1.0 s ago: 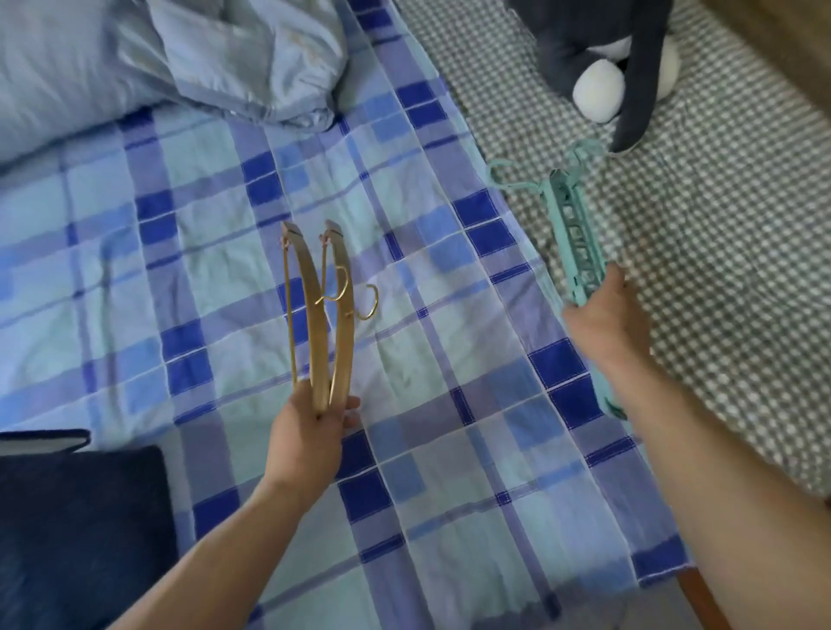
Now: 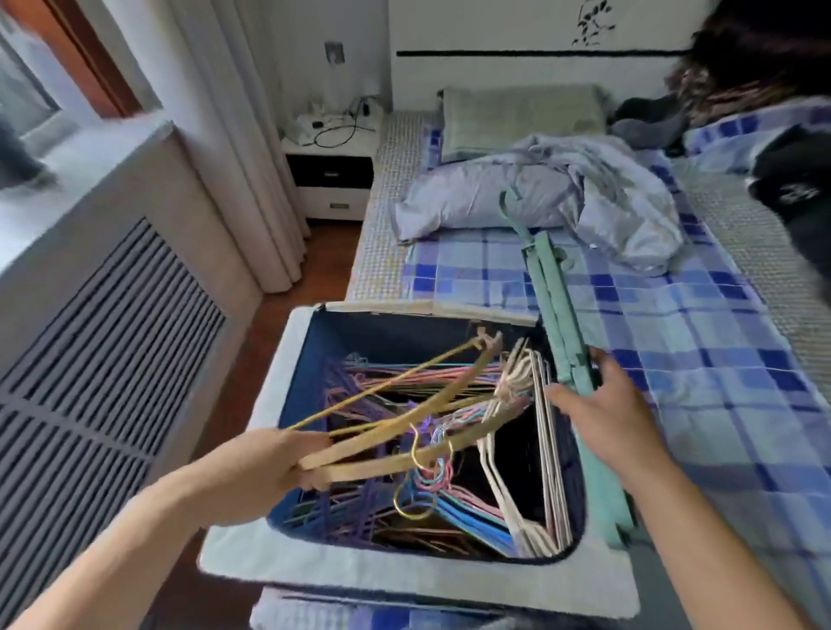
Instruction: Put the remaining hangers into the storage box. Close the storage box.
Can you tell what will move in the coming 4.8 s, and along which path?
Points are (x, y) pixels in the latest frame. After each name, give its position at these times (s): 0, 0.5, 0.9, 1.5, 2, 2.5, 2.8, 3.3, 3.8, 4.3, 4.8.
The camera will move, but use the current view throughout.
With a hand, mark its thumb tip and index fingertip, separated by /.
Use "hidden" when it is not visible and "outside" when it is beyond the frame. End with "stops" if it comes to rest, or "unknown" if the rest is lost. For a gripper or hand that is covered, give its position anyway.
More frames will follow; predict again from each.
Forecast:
gold metal hanger: (405, 416) (429, 350) (436, 348) (441, 401) (419, 531) (394, 520) stops
gold metal hanger: (418, 457) (427, 399) (411, 398) (400, 400) stops
teal plastic multi-slot hangers: (571, 364) (582, 396) (563, 395) (587, 389) (452, 388) (444, 438) (442, 439) (421, 452) stops
gray fabric storage box with zippered lid: (422, 455) (422, 455) (422, 455) (422, 455) (422, 455) (422, 455) (422, 455) (422, 455) (422, 455) (412, 464) (397, 458)
left hand: (311, 471)/(318, 476) (342, 393)/(366, 387) (347, 386)/(369, 377) (363, 421)/(380, 411) (358, 505)/(364, 486) (321, 489)/(335, 478) (317, 446)/(333, 439) (295, 390)/(304, 364) (308, 396)/(318, 375) (357, 409)/(368, 396) (423, 438)/(430, 429)
right hand: (549, 385)/(566, 358) (553, 422)/(568, 397) (539, 423)/(553, 394) (554, 408)/(567, 390) (487, 442)/(477, 375) (462, 461)/(437, 405) (467, 456)/(442, 404) (527, 289)/(535, 295) (498, 266)/(502, 268) (494, 301)/(515, 298) (542, 278)/(544, 248)

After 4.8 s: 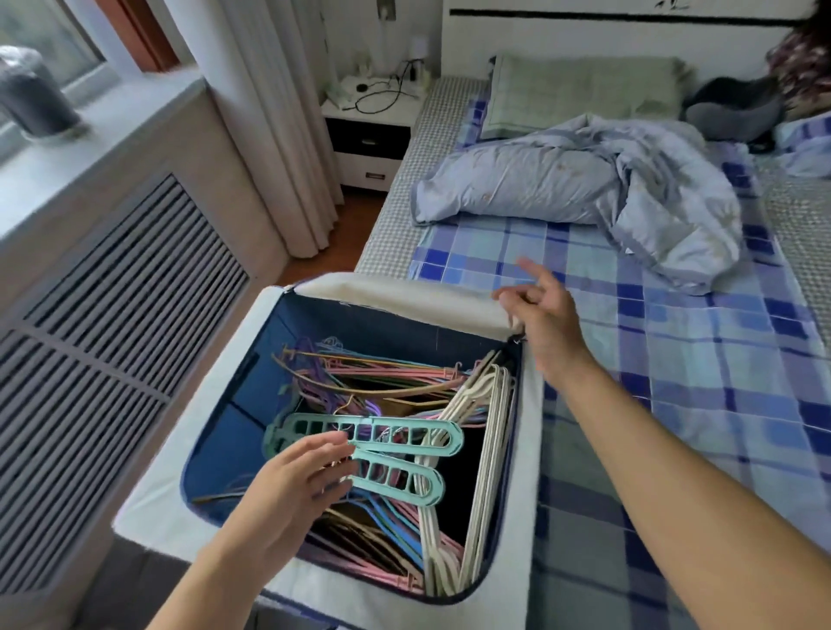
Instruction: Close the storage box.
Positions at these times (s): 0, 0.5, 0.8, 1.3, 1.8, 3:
left hand: (334, 450)/(348, 440) (268, 444)/(318, 420) (271, 479)/(280, 478) (221, 503)/(224, 496) (146, 455)/(133, 466) (167, 462)/(152, 478)
right hand: (503, 296)/(516, 261) (533, 352)/(498, 337) (553, 333)/(542, 344) (425, 607)/(421, 627) (268, 411)/(272, 431) (221, 551)/(209, 556)

